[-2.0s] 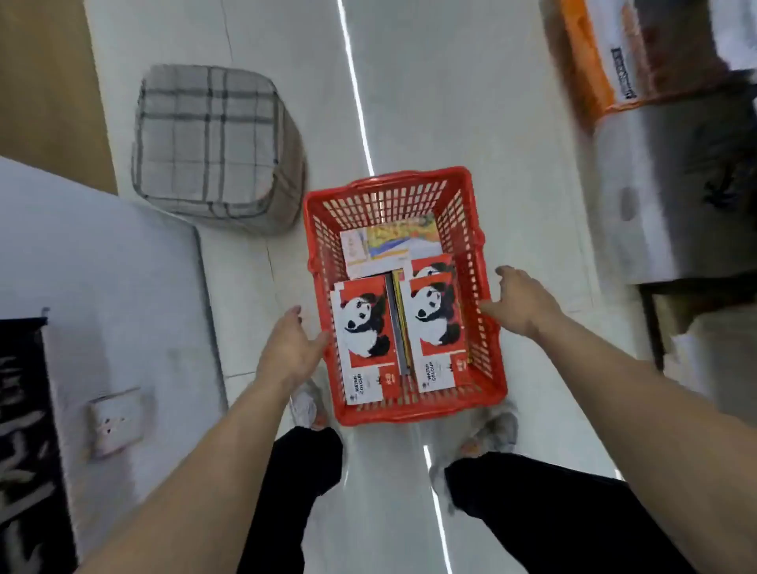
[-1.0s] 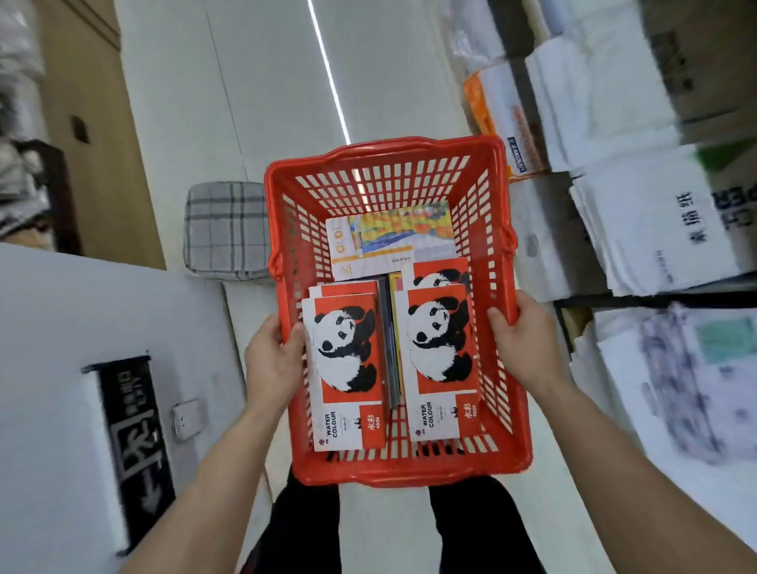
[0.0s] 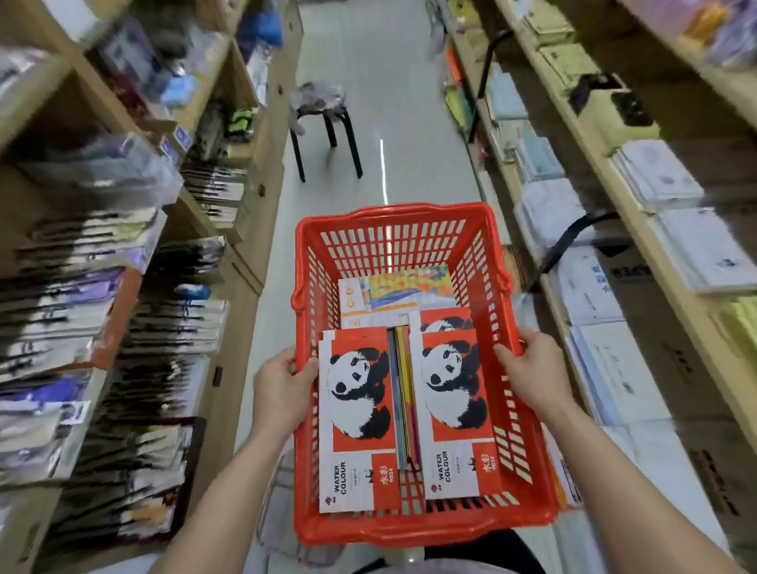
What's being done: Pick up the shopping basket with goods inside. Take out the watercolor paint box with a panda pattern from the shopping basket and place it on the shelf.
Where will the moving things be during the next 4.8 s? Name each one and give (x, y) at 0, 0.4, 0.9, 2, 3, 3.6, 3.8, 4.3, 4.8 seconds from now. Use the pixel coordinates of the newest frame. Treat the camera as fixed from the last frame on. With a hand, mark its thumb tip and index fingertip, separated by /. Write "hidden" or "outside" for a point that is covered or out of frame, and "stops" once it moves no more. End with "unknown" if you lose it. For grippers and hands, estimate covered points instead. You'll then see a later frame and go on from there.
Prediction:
red plastic shopping basket: (414, 373) (386, 173) (337, 63) (302, 30) (299, 29) (295, 22) (298, 26) (296, 12) (296, 12)
stack of panda watercolor boxes: (358, 417) (358, 417) (358, 417) (358, 417) (288, 56) (285, 52) (289, 37) (337, 34) (340, 38)
stack of panda watercolor boxes: (454, 406) (454, 406) (454, 406) (454, 406) (454, 406) (454, 406) (454, 406) (320, 65) (324, 63)
left hand: (315, 355)/(324, 353) (312, 173)/(319, 166) (285, 60)/(288, 54) (273, 39)/(275, 33) (274, 51)/(272, 48) (272, 49)/(271, 37) (272, 47)/(271, 47) (313, 53)/(309, 66) (319, 56)/(317, 60)
right hand: (499, 346)/(493, 337) (444, 152)/(441, 152) (382, 52)/(377, 50) (332, 30)/(330, 30) (289, 52)/(298, 52) (282, 49)/(291, 53) (287, 39)/(293, 31) (330, 20)/(337, 22) (334, 25)/(339, 27)

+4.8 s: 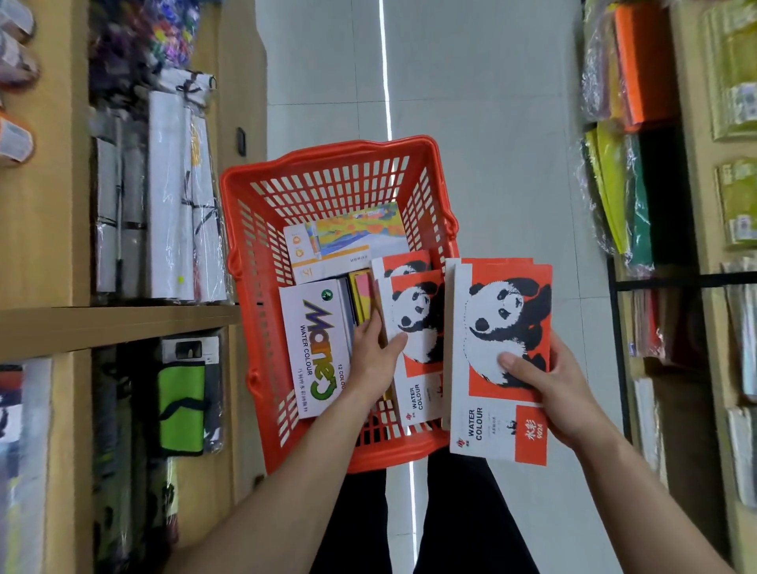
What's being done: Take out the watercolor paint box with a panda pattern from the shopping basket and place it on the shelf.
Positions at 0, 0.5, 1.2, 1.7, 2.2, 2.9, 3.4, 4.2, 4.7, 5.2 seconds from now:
stack of panda watercolor boxes: (500, 359) (494, 358) (400, 419) hidden hidden hidden hidden hidden hidden hidden
stack of panda watercolor boxes: (414, 337) (411, 342) (194, 544) hidden hidden hidden hidden hidden hidden hidden
left hand: (403, 331)/(386, 303) (421, 343)/(374, 290) outside/(58, 517) unknown
right hand: (502, 356)/(505, 320) (497, 357)/(501, 326) (389, 441)/(384, 325) unknown

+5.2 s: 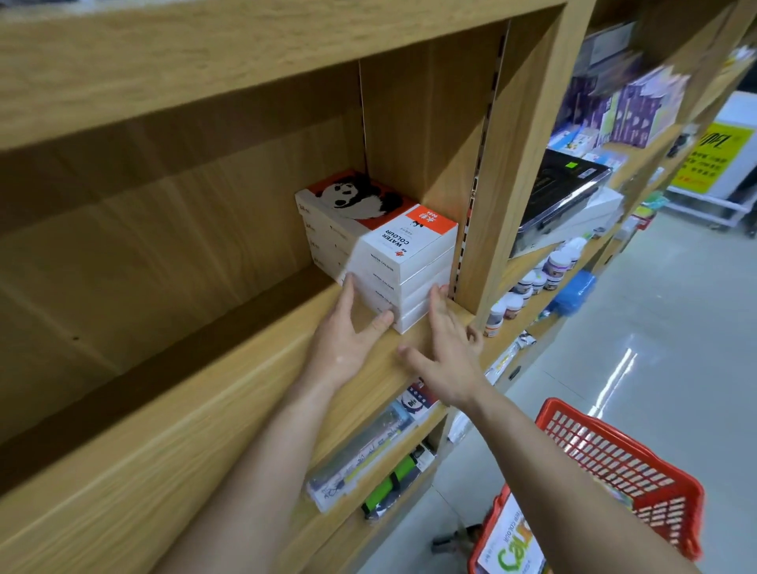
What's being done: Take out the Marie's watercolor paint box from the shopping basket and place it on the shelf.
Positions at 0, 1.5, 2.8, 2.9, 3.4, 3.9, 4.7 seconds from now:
red plastic shopping basket: (591, 497) (597, 525) (596, 520) stops
stack of white Marie's watercolor boxes: (515, 542) (518, 537) (523, 539) (521, 540) (532, 534) (531, 529) outside
left hand: (390, 312)/(352, 269) (510, 482)/(510, 463) (509, 483)/(511, 475) (509, 482)/(511, 475) (509, 483)/(510, 481) (508, 479)/(523, 477) outside/(612, 533)
right hand: (402, 341)/(435, 281) (542, 496)/(548, 489) (537, 504)/(543, 497) (539, 507)/(541, 490) (548, 515)/(569, 494) (533, 518)/(563, 491) (661, 557)/(671, 535)

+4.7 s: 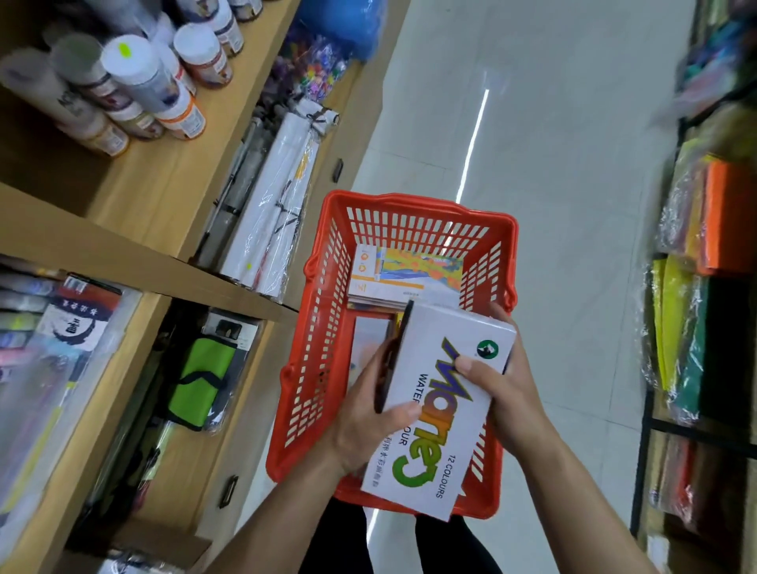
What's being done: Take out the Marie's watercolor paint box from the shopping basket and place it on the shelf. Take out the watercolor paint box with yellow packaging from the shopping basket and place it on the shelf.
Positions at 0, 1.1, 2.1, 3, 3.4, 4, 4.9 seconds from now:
stack of yellow and pink watercolor boxes: (423, 387) (423, 387) (423, 387) (423, 387) (423, 387) (423, 387) (423, 413)

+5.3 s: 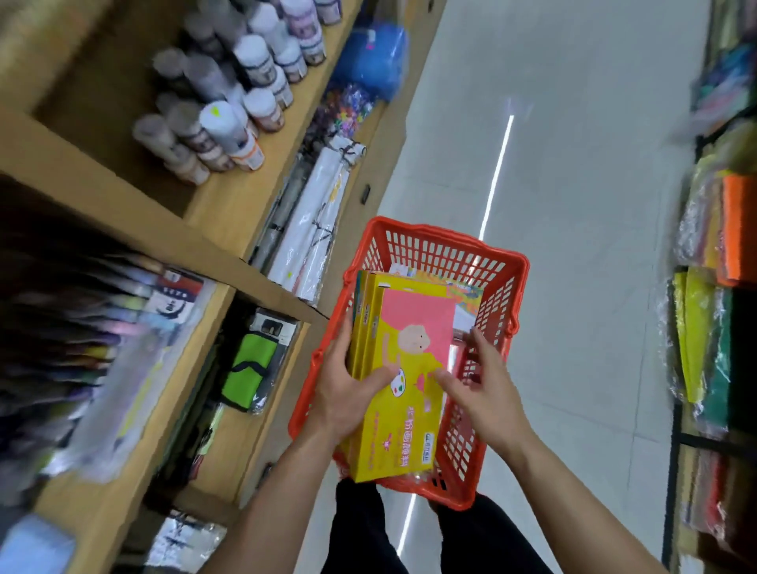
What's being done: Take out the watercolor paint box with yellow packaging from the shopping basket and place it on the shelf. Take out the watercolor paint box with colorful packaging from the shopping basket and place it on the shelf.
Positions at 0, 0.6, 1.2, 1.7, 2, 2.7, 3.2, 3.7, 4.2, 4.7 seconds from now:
stack of yellow and pink watercolor boxes: (402, 376) outside outside outside outside outside outside stops
stack of colorful landscape watercolor boxes: (450, 293) (450, 293) (450, 293) (450, 293) (450, 293) (450, 293) (450, 293) (450, 293) (415, 294) (412, 303)
left hand: (398, 366)/(359, 303) outside unknown
right hand: (435, 369)/(457, 322) outside unknown

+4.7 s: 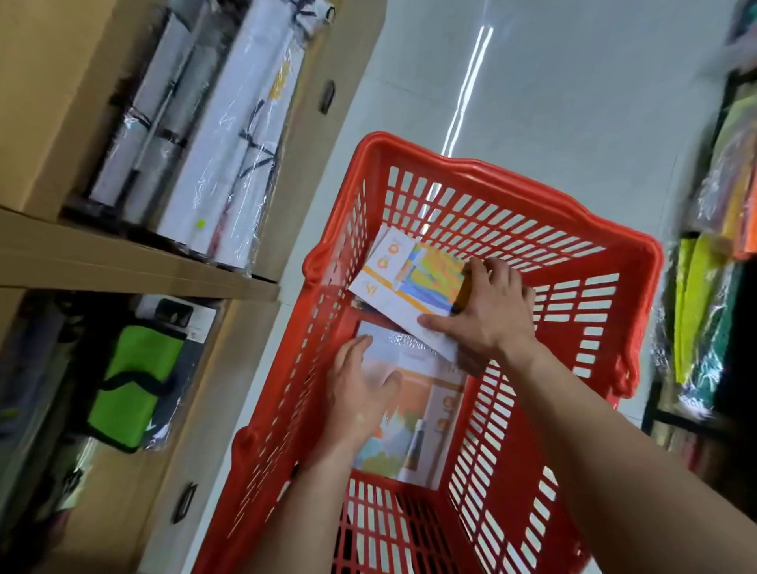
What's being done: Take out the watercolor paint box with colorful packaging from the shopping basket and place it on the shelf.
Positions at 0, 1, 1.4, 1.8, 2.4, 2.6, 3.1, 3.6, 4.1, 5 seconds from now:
stack of colorful landscape watercolor boxes: (416, 293) (417, 314) (427, 339) (486, 397) hidden hidden hidden hidden hidden hidden
left hand: (394, 372)/(370, 337) (416, 351)/(393, 314) (399, 346)/(395, 328) (411, 377)/(373, 313) unknown
right hand: (419, 316)/(470, 269) (419, 322)/(456, 287) (424, 342)/(450, 310) (511, 385)/(504, 310) unknown

